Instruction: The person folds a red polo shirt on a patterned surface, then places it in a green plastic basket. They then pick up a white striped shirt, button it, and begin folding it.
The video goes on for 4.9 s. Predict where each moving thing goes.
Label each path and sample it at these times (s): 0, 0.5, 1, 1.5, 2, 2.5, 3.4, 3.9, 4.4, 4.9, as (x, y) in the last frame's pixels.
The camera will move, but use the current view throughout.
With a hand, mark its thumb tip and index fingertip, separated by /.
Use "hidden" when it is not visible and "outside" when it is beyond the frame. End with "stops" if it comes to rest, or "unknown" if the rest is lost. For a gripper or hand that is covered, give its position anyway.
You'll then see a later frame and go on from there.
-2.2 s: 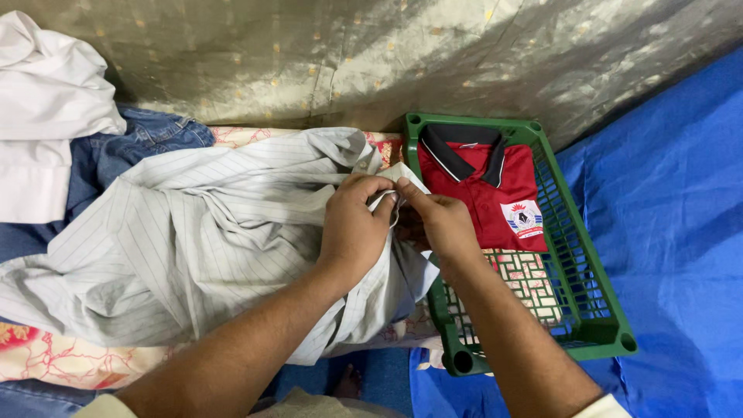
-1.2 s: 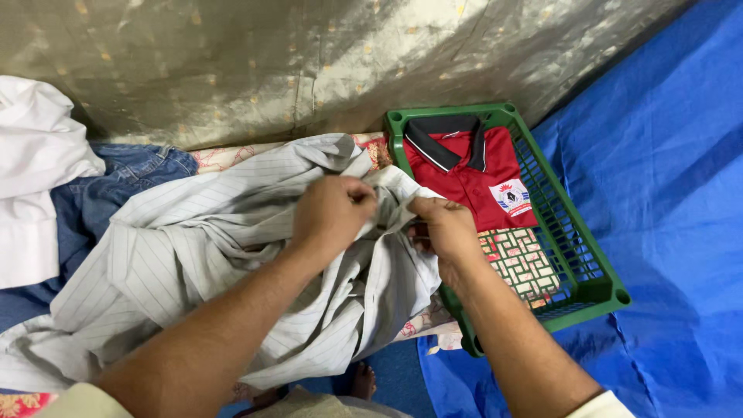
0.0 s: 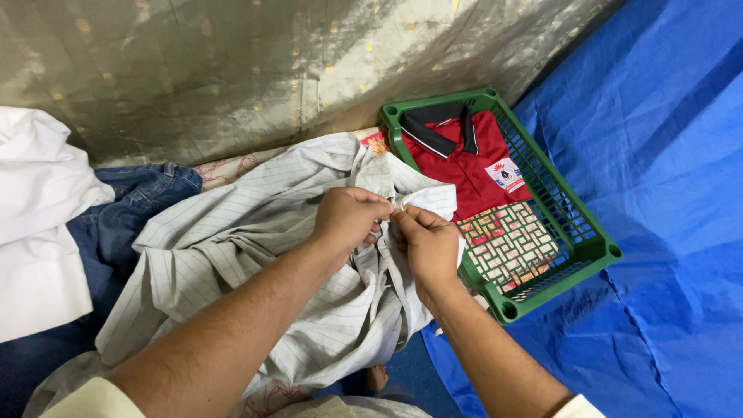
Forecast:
white striped button-up shirt: (273, 250) (272, 252) (284, 253) (300, 245) (292, 252) (295, 246) (309, 242) (300, 241) (294, 246) (290, 251)
left hand: (389, 208)/(390, 211) (385, 201)/(386, 205) (396, 201)/(395, 206) (419, 199)/(418, 203) (409, 204)/(410, 206) (410, 203)/(413, 206) (432, 198)/(433, 201) (419, 199)/(422, 201) (426, 196)/(422, 204) (406, 195)/(407, 202)
right hand: (399, 211)/(392, 218) (395, 204)/(396, 211) (409, 203)/(408, 211) (426, 204)/(420, 206) (416, 200)/(422, 212) (423, 203)/(420, 209) (443, 200)/(439, 211) (438, 202)/(436, 206) (426, 205)/(424, 211) (414, 201)/(412, 208)

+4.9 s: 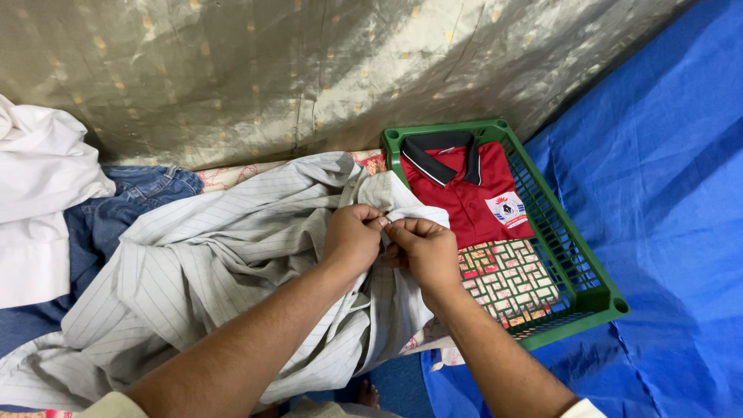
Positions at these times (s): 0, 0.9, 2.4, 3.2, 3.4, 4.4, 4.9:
white striped button-up shirt: (258, 265) (256, 268) (260, 262) (261, 264) (260, 264) (256, 279) (244, 287)
left hand: (386, 219)/(388, 226) (384, 221)/(389, 221) (395, 223)/(391, 227) (379, 218)/(378, 215) (379, 222)/(380, 216) (388, 229)/(386, 224) (395, 219)/(397, 200)
right hand: (392, 226)/(389, 233) (397, 214)/(398, 235) (395, 225)/(394, 236) (390, 223)/(386, 231) (392, 224)/(388, 233) (404, 228)/(402, 236) (413, 191)/(410, 205)

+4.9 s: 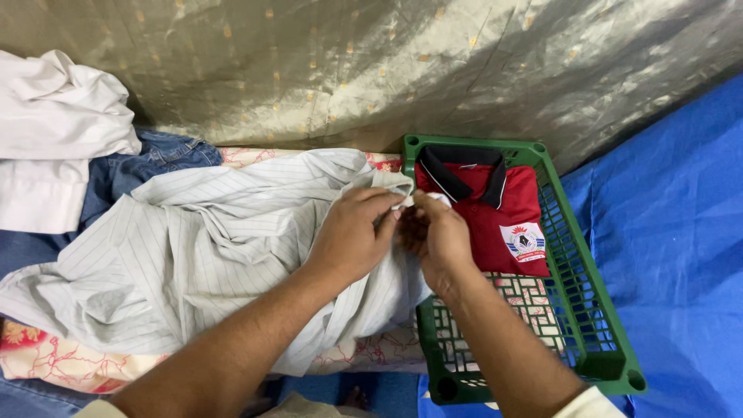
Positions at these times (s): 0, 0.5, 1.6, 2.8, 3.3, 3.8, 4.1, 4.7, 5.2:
white striped button-up shirt: (238, 255) (238, 238) (289, 223) (288, 228) stops
left hand: (394, 215)/(400, 197) (350, 192)/(353, 179) (410, 204)/(414, 207) (433, 225)/(435, 228) (435, 227)/(435, 230) (441, 226)/(435, 232) (436, 215)/(434, 226) (433, 216)/(432, 227) (429, 218)/(428, 228)
right hand: (421, 192)/(416, 206) (473, 159)/(463, 172) (431, 231)/(429, 242) (445, 228)/(440, 229) (446, 239)/(440, 235) (440, 233)/(436, 238) (440, 227)/(434, 231) stops

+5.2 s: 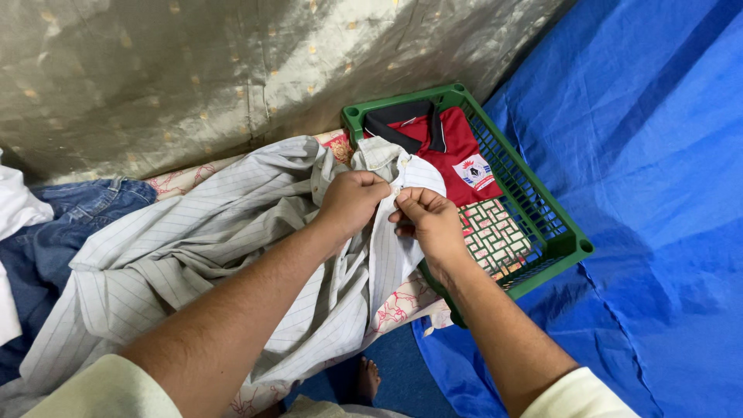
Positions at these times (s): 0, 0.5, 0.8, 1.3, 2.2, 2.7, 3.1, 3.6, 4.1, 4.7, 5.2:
white striped button-up shirt: (253, 244) (252, 243) (252, 244) (248, 249) (238, 253) (236, 250) (228, 249) (242, 252) (245, 246) (253, 242) (251, 243)
left hand: (387, 189)/(388, 199) (393, 189)/(389, 196) (389, 185)/(387, 195) (352, 212)/(358, 195) (359, 218)/(353, 192) (356, 225)/(352, 214) (348, 213)/(346, 214) (353, 224)/(349, 223) (357, 216)/(358, 216) (359, 208)/(356, 213) (361, 209)/(357, 215)
right hand: (402, 196)/(395, 201) (399, 198)/(396, 204) (396, 193)/(390, 195) (421, 184)/(412, 187) (396, 203)/(415, 205) (399, 216)/(397, 225) (391, 215)/(388, 213) (376, 224)/(377, 225) (370, 220)/(372, 220) (378, 215)/(377, 213) (369, 216)/(374, 211)

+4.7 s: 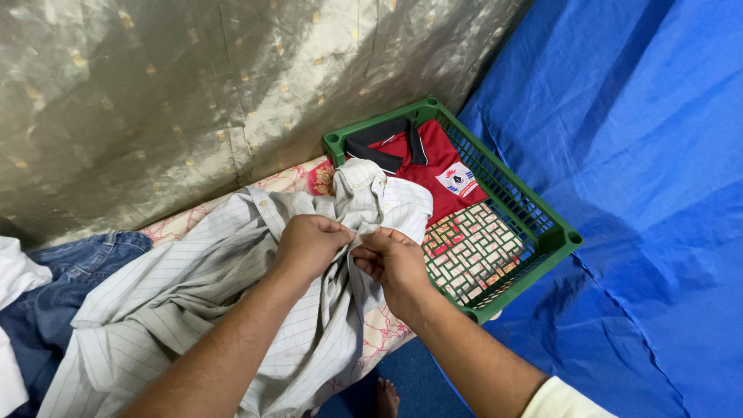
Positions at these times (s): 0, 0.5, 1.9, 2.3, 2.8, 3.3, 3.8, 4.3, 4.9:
white striped button-up shirt: (250, 281) (247, 283) (229, 289) (271, 286) (284, 302) (294, 298) (311, 273) (301, 285) (289, 298)
left hand: (349, 234)/(348, 239) (352, 234)/(349, 241) (351, 265)/(362, 237) (280, 234)/(289, 214) (342, 235)/(335, 230) (340, 248)/(340, 246) (347, 198)/(353, 192) (369, 225)/(368, 219) (372, 230)/(372, 226)
right hand: (368, 237)/(368, 236) (360, 240)/(364, 234) (397, 177)/(403, 193) (470, 118)/(463, 130) (430, 184)/(437, 201) (397, 228)/(404, 235) (383, 233)/(393, 239) (389, 230)/(391, 234) (380, 234)/(380, 235)

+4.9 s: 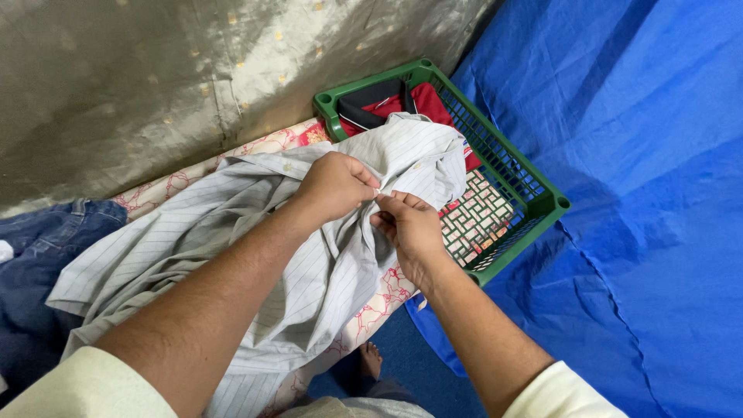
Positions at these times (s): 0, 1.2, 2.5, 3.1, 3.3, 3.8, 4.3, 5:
white striped button-up shirt: (290, 261) (268, 235) (280, 244) (272, 286) (259, 274) (260, 283) (248, 291) (241, 289)
left hand: (373, 193)/(373, 190) (372, 185)/(372, 174) (305, 169)/(295, 157) (310, 230)/(299, 202) (267, 198)/(264, 176) (272, 217)/(273, 207) (214, 174)/(196, 184) (219, 239)/(192, 223)
right hand: (382, 197)/(382, 198) (384, 192)/(380, 196) (430, 136)/(421, 144) (440, 115)/(429, 115) (390, 152)/(393, 173) (308, 255)/(315, 259) (307, 255)/(309, 254) (296, 282)/(322, 301)

